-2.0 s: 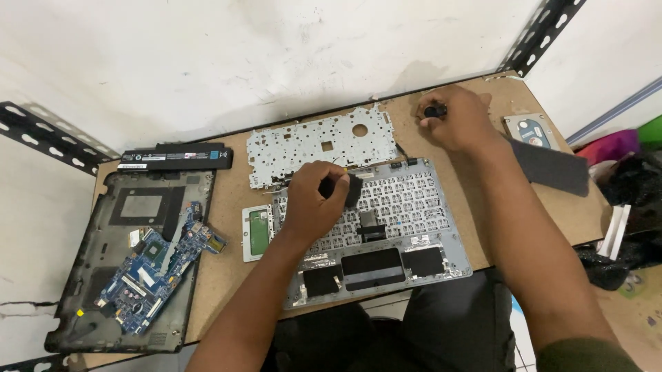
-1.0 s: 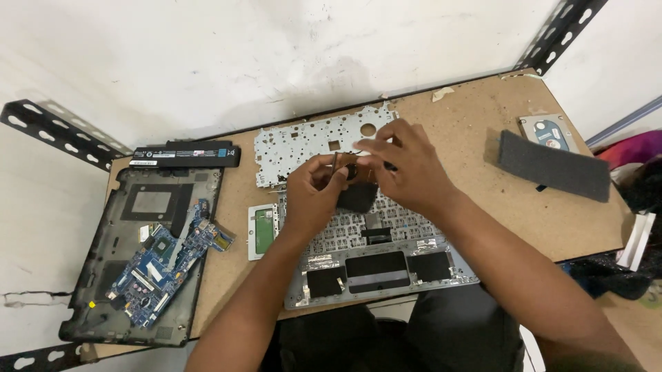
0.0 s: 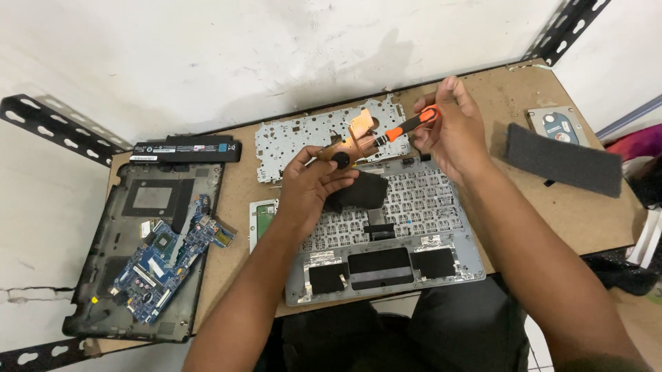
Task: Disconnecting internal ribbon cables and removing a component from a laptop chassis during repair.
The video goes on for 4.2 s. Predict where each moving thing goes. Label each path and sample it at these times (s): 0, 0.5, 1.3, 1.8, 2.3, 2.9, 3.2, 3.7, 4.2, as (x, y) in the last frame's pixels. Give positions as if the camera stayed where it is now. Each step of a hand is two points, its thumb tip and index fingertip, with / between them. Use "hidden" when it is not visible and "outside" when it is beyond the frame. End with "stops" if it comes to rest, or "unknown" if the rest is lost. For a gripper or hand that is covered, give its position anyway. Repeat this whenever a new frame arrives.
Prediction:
copper heatsink with fan: (349, 151) (349, 160) (342, 160) (337, 157) (334, 157) (329, 154) (323, 150) (317, 152) (316, 154)
orange and black screwdriver: (407, 127) (419, 108) (415, 110) (409, 115) (403, 124) (399, 128) (391, 130) (389, 126) (381, 130)
left hand: (335, 164)/(330, 158) (333, 156)/(331, 154) (330, 153)/(326, 150) (325, 153)/(320, 149) (322, 151)/(318, 148) (330, 156)/(324, 150) (321, 152)/(317, 147) stops
right hand: (451, 76)/(435, 94) (421, 106)/(427, 95) (423, 102)/(423, 95) (418, 112)/(414, 104) (401, 130)/(405, 121) (408, 120)/(396, 120) (390, 138)/(393, 119) (395, 129)/(398, 115) (398, 125)/(393, 112)

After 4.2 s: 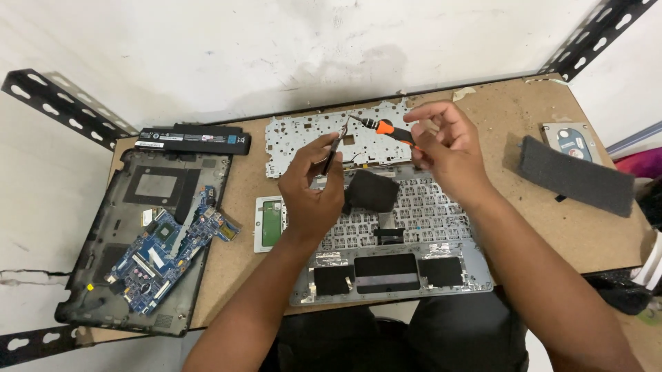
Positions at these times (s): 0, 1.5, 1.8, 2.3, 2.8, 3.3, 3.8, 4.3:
copper heatsink with fan: (333, 153) (328, 159) (327, 159) (327, 162) stops
orange and black screwdriver: (398, 133) (387, 147) (387, 148) (387, 153) (385, 156) stops
left hand: (339, 154)/(333, 151) (326, 180)/(333, 130) (326, 181)/(334, 128) (325, 180)/(337, 133) (326, 179)/(342, 136) (329, 181)/(343, 134) (331, 180)/(344, 136) (334, 162)/(342, 133)
right hand: (417, 130)/(412, 116) (392, 153)/(390, 141) (393, 152)/(392, 141) (388, 163)/(388, 139) (388, 165)/(386, 143) (391, 152)/(383, 146) (381, 167)/(381, 151) (387, 153)/(373, 152)

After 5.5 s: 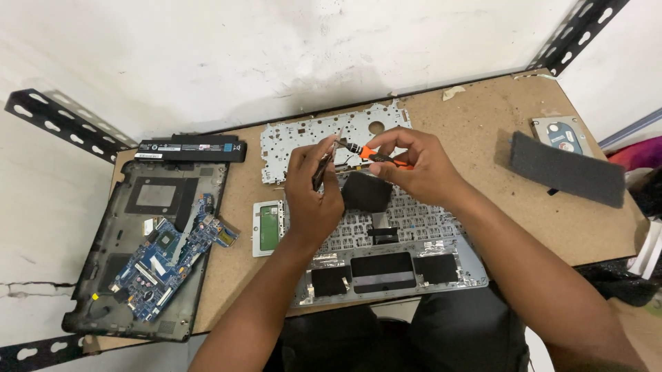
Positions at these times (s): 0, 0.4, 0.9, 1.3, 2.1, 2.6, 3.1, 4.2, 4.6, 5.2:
right hand: (373, 169)/(371, 141) (378, 158)/(375, 148) (383, 151)/(375, 147) (372, 166)/(377, 142) (375, 159)/(376, 144) (376, 162)/(379, 143) (371, 163)/(369, 151) stops

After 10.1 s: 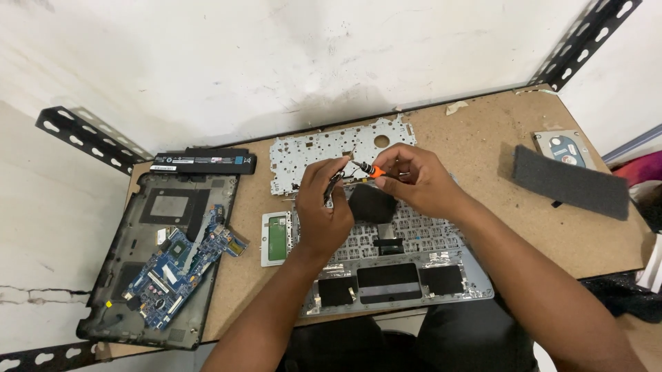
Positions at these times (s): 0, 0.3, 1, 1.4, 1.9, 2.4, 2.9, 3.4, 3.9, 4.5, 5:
right hand: (376, 180)/(375, 164) (377, 180)/(375, 165) (377, 185)/(377, 168) (382, 173)/(373, 171) (376, 179)/(372, 165) (380, 181)/(373, 167) (379, 187)/(373, 169) (378, 178)/(369, 166) (381, 166)/(368, 169) (379, 181)/(373, 165) (378, 179)/(371, 167)

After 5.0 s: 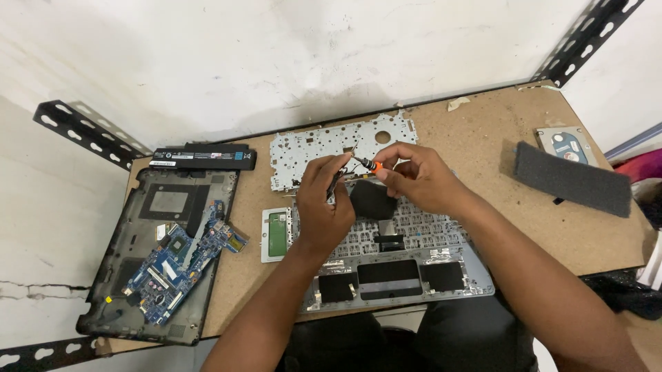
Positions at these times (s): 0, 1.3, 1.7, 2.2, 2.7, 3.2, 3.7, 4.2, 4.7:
right hand: (379, 176)/(372, 163) (379, 173)/(372, 162) (378, 171)/(369, 168) (376, 179)/(374, 168) (376, 186)/(382, 179) (382, 168)/(372, 173) (376, 180)/(374, 168) (376, 179)/(373, 170) (379, 181)/(374, 162)

